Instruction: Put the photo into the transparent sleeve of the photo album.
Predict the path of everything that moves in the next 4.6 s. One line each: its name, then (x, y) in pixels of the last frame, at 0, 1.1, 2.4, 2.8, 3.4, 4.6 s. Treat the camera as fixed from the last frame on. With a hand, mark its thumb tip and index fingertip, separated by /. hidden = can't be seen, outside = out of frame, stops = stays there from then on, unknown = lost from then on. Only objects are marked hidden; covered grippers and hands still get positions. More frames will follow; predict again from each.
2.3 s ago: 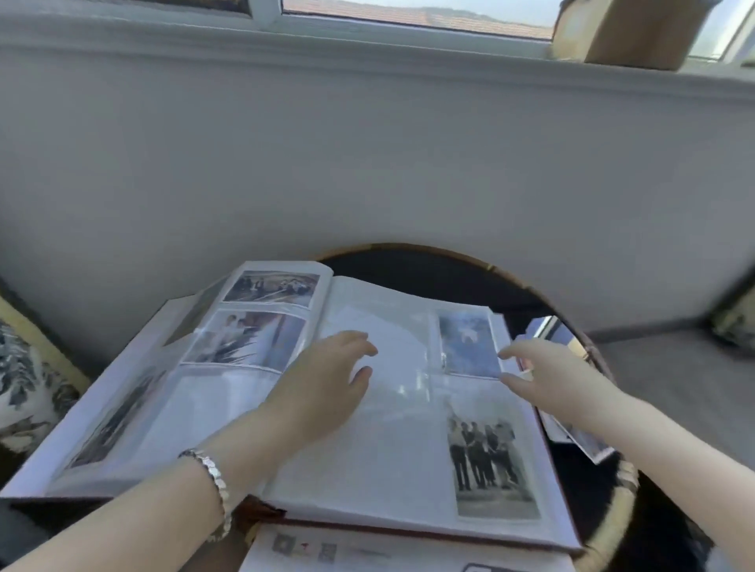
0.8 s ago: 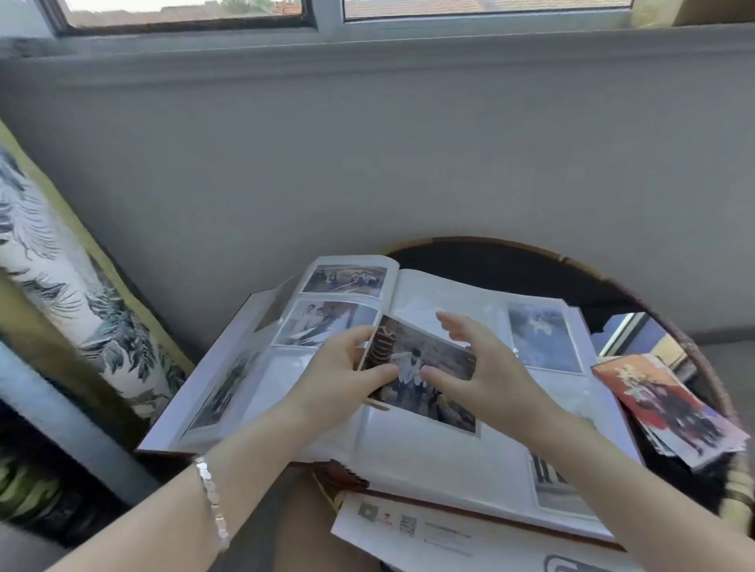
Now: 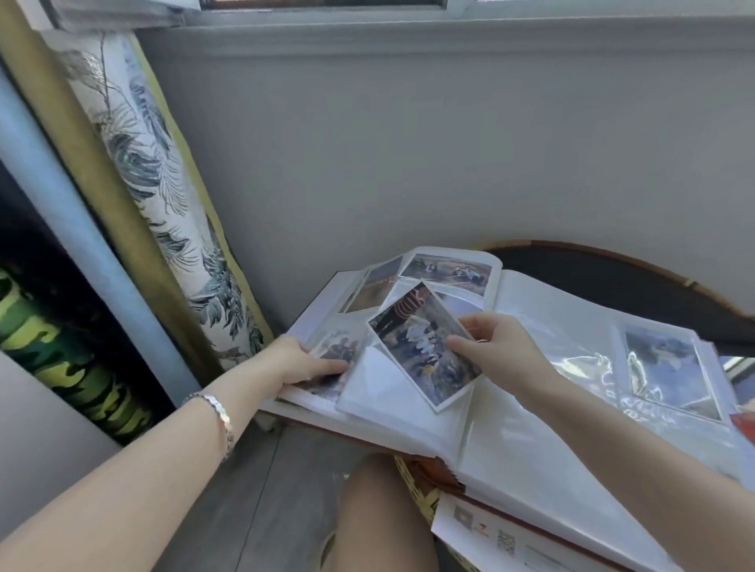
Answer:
white-bordered crowd photo: (425, 346) (326, 287) (368, 366) (363, 365) (392, 376) (405, 379)
left hand: (353, 362)/(314, 374) (293, 298)/(291, 298) stops
right hand: (442, 331)/(440, 331) (352, 297)/(354, 295) (354, 304)/(340, 307) (326, 310)/(309, 319) (358, 326)/(335, 331) (350, 336)/(355, 333)

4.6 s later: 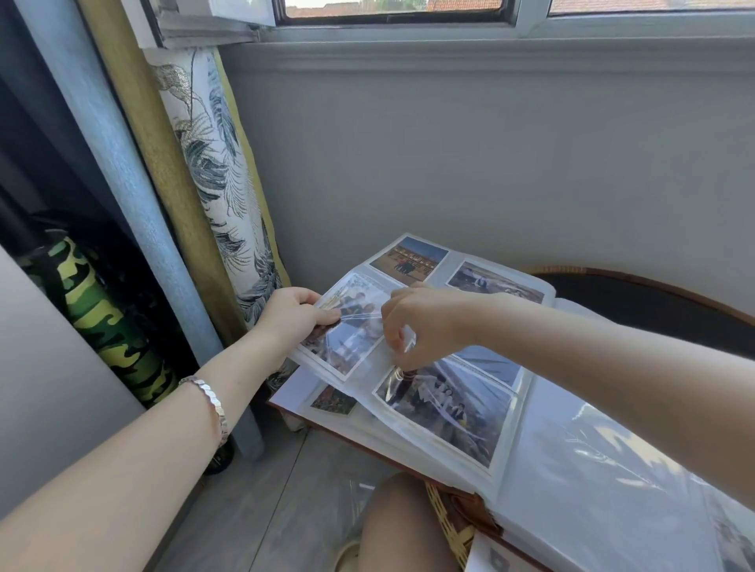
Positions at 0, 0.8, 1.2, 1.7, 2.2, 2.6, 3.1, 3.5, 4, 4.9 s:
photo album with clear sleeves: (521, 403) (525, 418) (525, 418) (525, 418) (525, 418) (525, 418) (525, 418) (528, 416) (533, 414) (542, 419)
left hand: (341, 310)/(338, 309) (567, 401)/(556, 378) (563, 401)/(553, 384) (571, 403)/(561, 373) (590, 399)/(569, 390) (700, 463)/(740, 476) outside outside outside (733, 536)/(726, 550)
right hand: (393, 353)/(399, 350) outside outside outside outside outside/(748, 466) outside outside outside outside

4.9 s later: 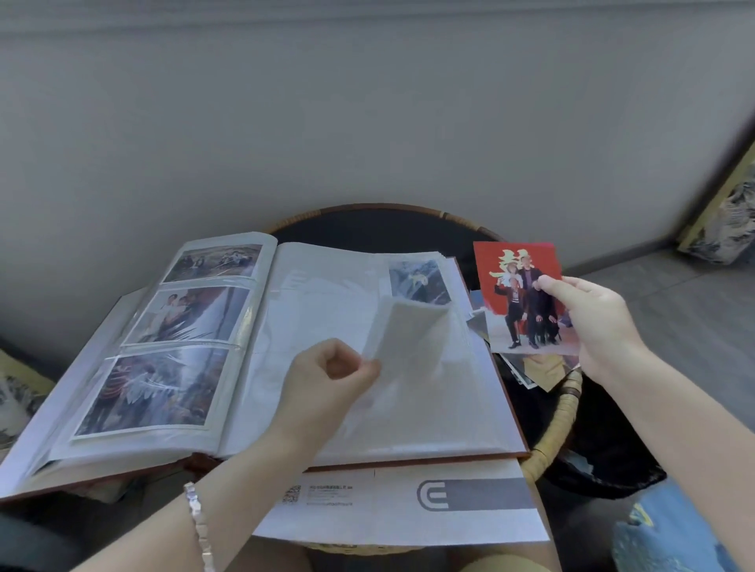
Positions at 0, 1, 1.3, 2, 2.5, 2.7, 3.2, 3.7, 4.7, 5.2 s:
red-backdrop family photo: (525, 298) (403, 347) (436, 296) (420, 297) (420, 298) (419, 294) (383, 266) (377, 263) (340, 263) (319, 260)
left hand: (379, 365)/(367, 378) (370, 303)/(335, 271) (372, 296)/(344, 271) (372, 293)/(354, 284) (358, 293)/(359, 297) (358, 292)/(359, 303) (361, 285)/(363, 296) (351, 286)/(350, 296) (342, 315)/(306, 247) (340, 322)/(303, 254)
right hand: (534, 277)/(529, 280) (404, 327)/(401, 340) (442, 282)/(436, 297) (422, 281)/(422, 292) (423, 281)/(420, 293) (423, 276)/(419, 283) (398, 251)/(394, 265) (390, 249)/(392, 271) (372, 264)/(365, 257) (353, 278)/(350, 274)

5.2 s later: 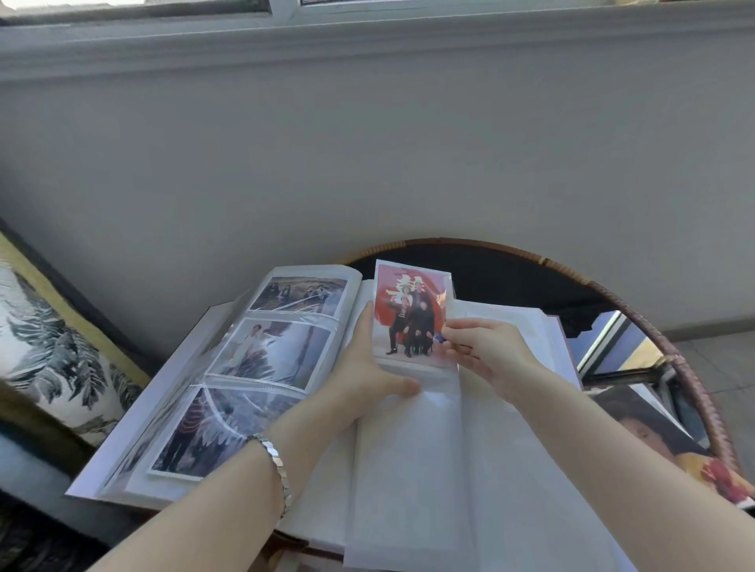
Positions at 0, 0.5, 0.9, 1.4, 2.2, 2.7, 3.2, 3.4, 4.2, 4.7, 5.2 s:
red-backdrop family photo: (410, 315) (409, 317) (423, 330) stops
portrait photo of child in yellow: (667, 445) (667, 445) (657, 451) (670, 460) (613, 377) (523, 443) (523, 434) (490, 464) (486, 481) (423, 471) (413, 456)
left hand: (424, 386)/(390, 300) (422, 388)/(399, 302) (417, 372)/(417, 323) (483, 454)/(438, 372) (440, 432)/(438, 456) (433, 432)/(436, 460) (440, 440)/(438, 461) (438, 439)/(437, 461) (437, 439)/(433, 455) (437, 436)/(426, 454) (383, 404)/(360, 367)
right hand: (442, 334)/(439, 328) (439, 319)/(439, 318) (615, 411)/(629, 385) (678, 459)/(713, 473) (633, 382)/(642, 381) (547, 437)/(555, 433) (544, 431)/(555, 424) (510, 464)/(520, 461) (507, 486)/(515, 475) (441, 451)/(436, 446) (456, 450)/(445, 444)

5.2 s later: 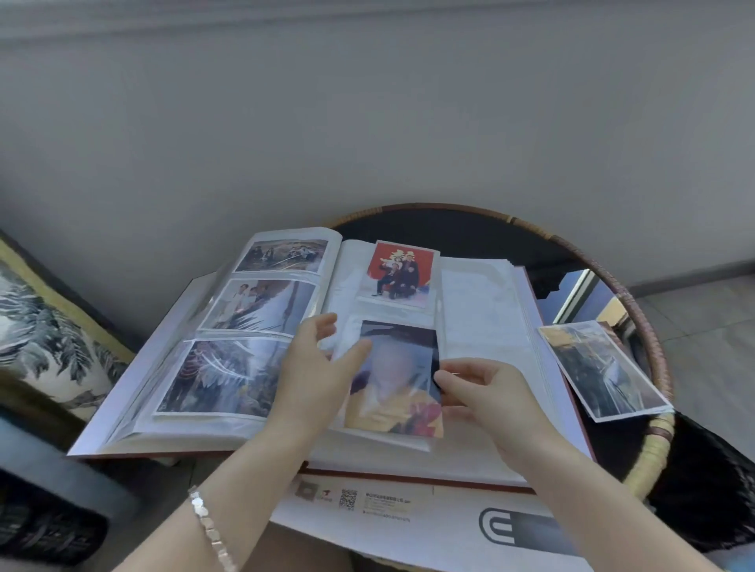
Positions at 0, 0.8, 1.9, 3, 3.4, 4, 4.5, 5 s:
white-bordered car photo: (604, 369) (604, 369) (604, 369) (621, 366) (607, 289) (526, 304) (498, 274) (472, 273)
left hand: (368, 339)/(345, 311) (411, 362)/(378, 329) (408, 377)/(389, 350) (517, 387)/(511, 368) (444, 301)/(429, 276) (435, 282)/(420, 277) (423, 280)/(420, 292) (423, 280)/(423, 289)
right hand: (434, 376)/(425, 372) (444, 374)/(444, 364) (434, 365)/(434, 365) (634, 365)/(639, 362) (622, 275)/(623, 275) (538, 307)/(557, 282) (514, 265)/(518, 271) (485, 268)/(484, 271)

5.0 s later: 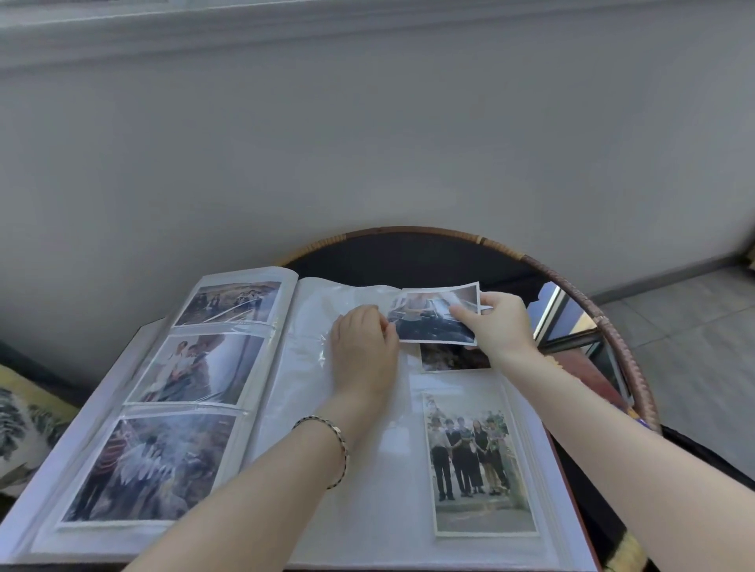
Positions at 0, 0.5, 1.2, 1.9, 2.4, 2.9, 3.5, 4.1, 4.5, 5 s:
white-bordered car photo: (434, 315) (430, 310) (427, 313) (388, 319) (362, 318) (347, 317) stops
left hand: (385, 320)/(386, 331) (383, 318)/(386, 332) (389, 318)/(388, 326) (358, 368)/(335, 324) (360, 370)/(335, 335) (360, 402)/(335, 382) (357, 398)/(333, 383) (360, 369)/(337, 332) (359, 375)/(337, 345) (364, 374)/(361, 352)
right hand: (451, 303)/(450, 305) (447, 302)/(450, 313) (442, 303)/(441, 305) (423, 313)/(432, 300) (402, 313)/(405, 311) (393, 315)/(398, 317) (390, 309)/(393, 311) (396, 302)/(391, 312) (397, 307)/(390, 311) (522, 343)/(521, 328)

